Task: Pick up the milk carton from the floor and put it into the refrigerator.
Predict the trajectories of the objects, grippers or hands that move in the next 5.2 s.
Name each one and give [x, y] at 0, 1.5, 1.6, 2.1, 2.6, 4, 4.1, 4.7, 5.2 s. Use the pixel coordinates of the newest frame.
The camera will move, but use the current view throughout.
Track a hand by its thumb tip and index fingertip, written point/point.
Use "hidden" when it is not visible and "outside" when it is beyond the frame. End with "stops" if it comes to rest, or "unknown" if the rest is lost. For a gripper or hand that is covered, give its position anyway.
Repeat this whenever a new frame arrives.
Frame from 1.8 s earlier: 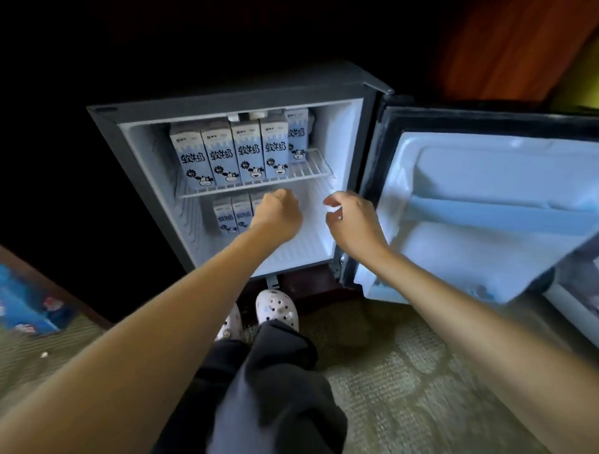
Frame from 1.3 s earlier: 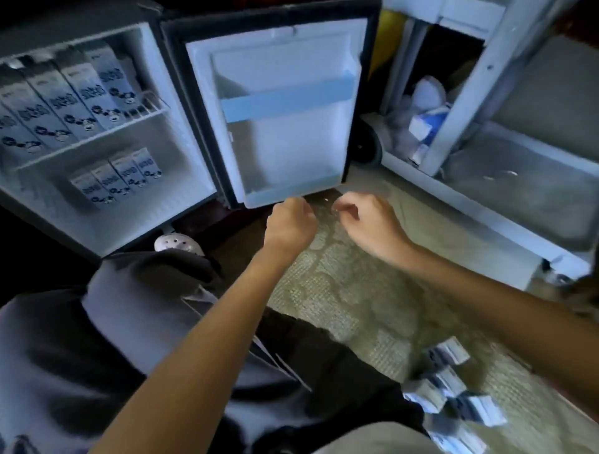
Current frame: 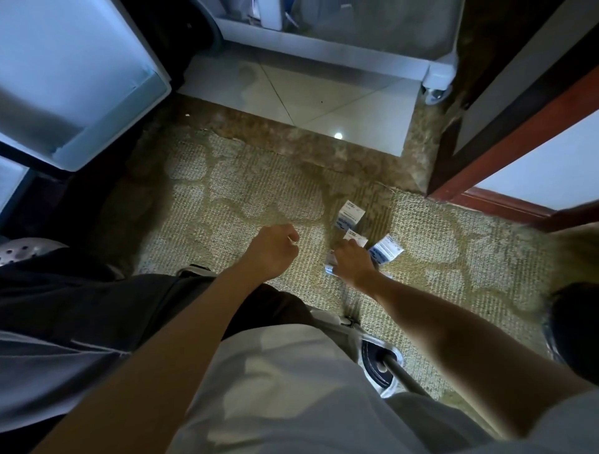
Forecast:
blue and white milk carton: [332, 266] [266, 231] [262, 231] [153, 207] outside outside outside outside outside
blue and white milk carton: [355, 240] [345, 243] [342, 243] [219, 190] outside outside outside outside outside
left hand: [294, 241]/[298, 236] [276, 244]/[262, 220] [273, 245]/[259, 219] [188, 217]/[166, 191] outside outside outside outside outside
right hand: [338, 261]/[337, 246] [353, 243]/[354, 232] [343, 244]/[349, 231] [221, 189]/[228, 178] outside outside outside outside outside

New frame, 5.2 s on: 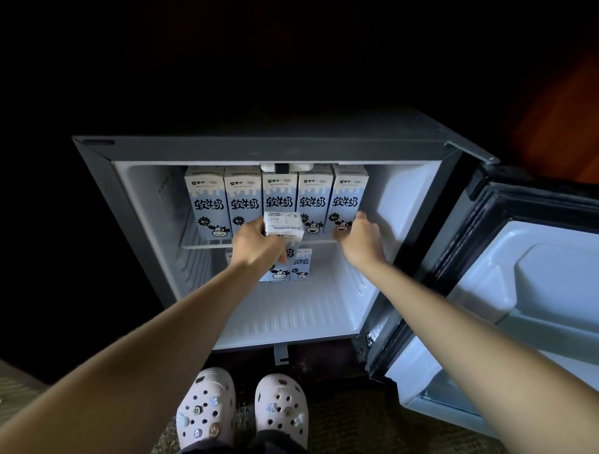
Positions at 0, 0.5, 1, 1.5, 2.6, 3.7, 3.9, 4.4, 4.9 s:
blue and white milk carton: [282, 242] [240, 303] [242, 292] [240, 277] stops
left hand: [276, 255]/[288, 231] [236, 319]/[248, 294] [237, 302]/[242, 281] [235, 288]/[236, 273] [236, 288]/[236, 271] [286, 378]/[297, 371] outside unknown
right hand: [335, 229]/[354, 220] [262, 330]/[266, 294] [244, 305]/[245, 287] [245, 296]/[244, 279] [248, 291]/[251, 277] [371, 380]/[353, 352] outside unknown

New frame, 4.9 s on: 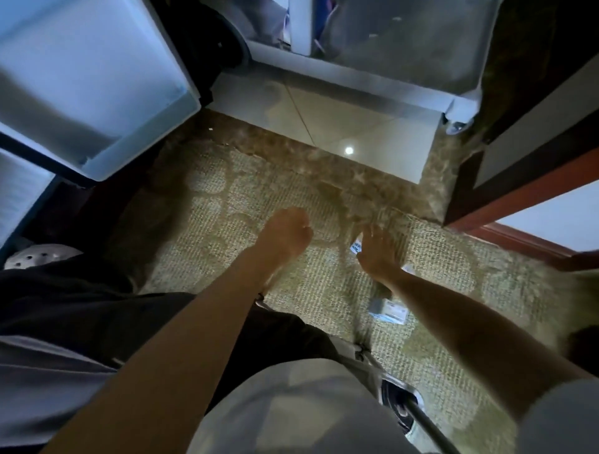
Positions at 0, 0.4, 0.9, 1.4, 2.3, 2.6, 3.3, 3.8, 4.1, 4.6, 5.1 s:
blue and white milk carton: [358, 246] [355, 252] [326, 247] [342, 243] [264, 194] [125, 165] outside outside outside outside outside
blue and white milk carton: [407, 270] [407, 270] [407, 270] [401, 282] [309, 211] [177, 174] outside outside outside outside outside
left hand: [302, 224]/[304, 224] [310, 239]/[313, 237] [315, 271]/[315, 241] [343, 262]/[337, 240] [274, 212]/[251, 186] [142, 186]/[113, 160] outside outside outside outside outside
right hand: [363, 249]/[366, 225] [366, 249]/[356, 231] [338, 255]/[331, 236] [386, 269]/[397, 245] [307, 215]/[307, 201] [194, 168]/[184, 161] outside outside outside outside outside

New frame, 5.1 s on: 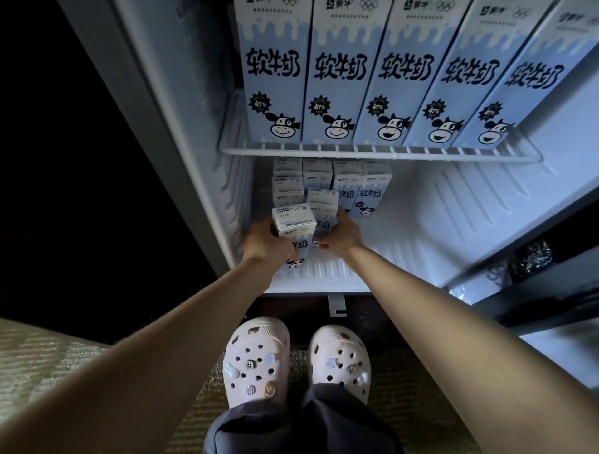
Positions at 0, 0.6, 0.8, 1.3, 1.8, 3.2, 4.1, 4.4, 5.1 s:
blue and white milk carton: [295, 234] [294, 234] [295, 236] [355, 230] [356, 212] [355, 208] stops
blue and white milk carton: [322, 212] [319, 206] [319, 207] [310, 201] stops
left hand: [292, 253]/[293, 224] [288, 252]/[293, 223] [290, 253]/[294, 226] [344, 246]/[344, 219] [322, 242]/[327, 224] [506, 272]/[506, 260] unknown
right hand: [311, 235]/[321, 209] [319, 224]/[319, 228] [324, 228]/[330, 226] [341, 255]/[335, 231] [346, 240]/[349, 220] outside/[570, 255] unknown

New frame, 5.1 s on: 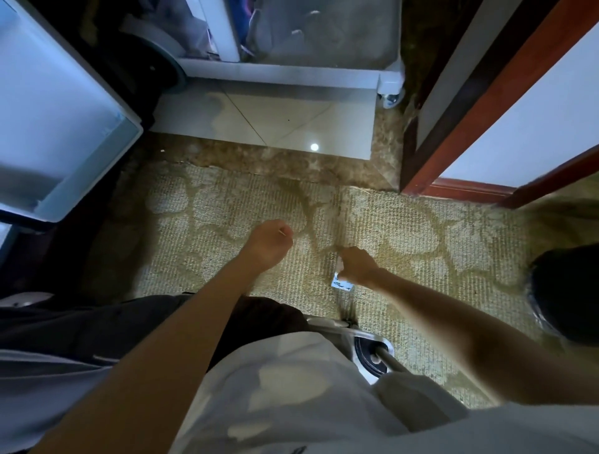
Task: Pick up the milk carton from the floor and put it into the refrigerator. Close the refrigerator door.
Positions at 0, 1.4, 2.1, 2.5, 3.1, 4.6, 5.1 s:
blue and white milk carton: [343, 280] outside outside outside outside hidden outside
mini refrigerator door: [51, 117] [51, 117] [51, 117] [51, 117] [51, 117] [51, 117] outside
left hand: [285, 238]/[292, 234] outside outside outside outside outside outside
right hand: [339, 278]/[333, 253] outside outside outside outside outside outside

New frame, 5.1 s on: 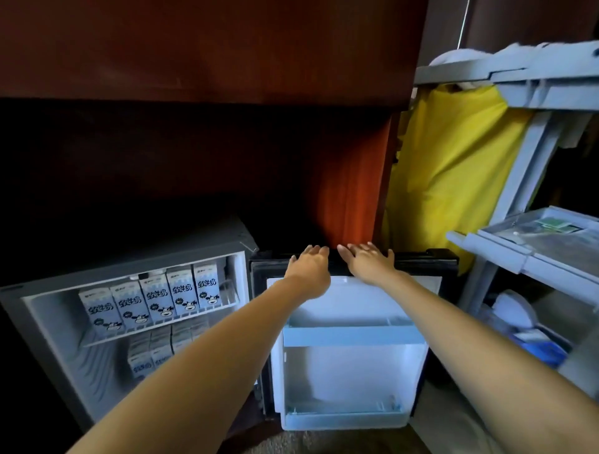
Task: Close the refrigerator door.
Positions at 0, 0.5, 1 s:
mini refrigerator door: [351, 337] [348, 366] [275, 398]
left hand: [320, 266]/[324, 245] [307, 296]/[317, 267] [225, 350]/[247, 324]
right hand: [341, 248]/[349, 245] [368, 280]/[348, 267] [294, 324]/[259, 312]

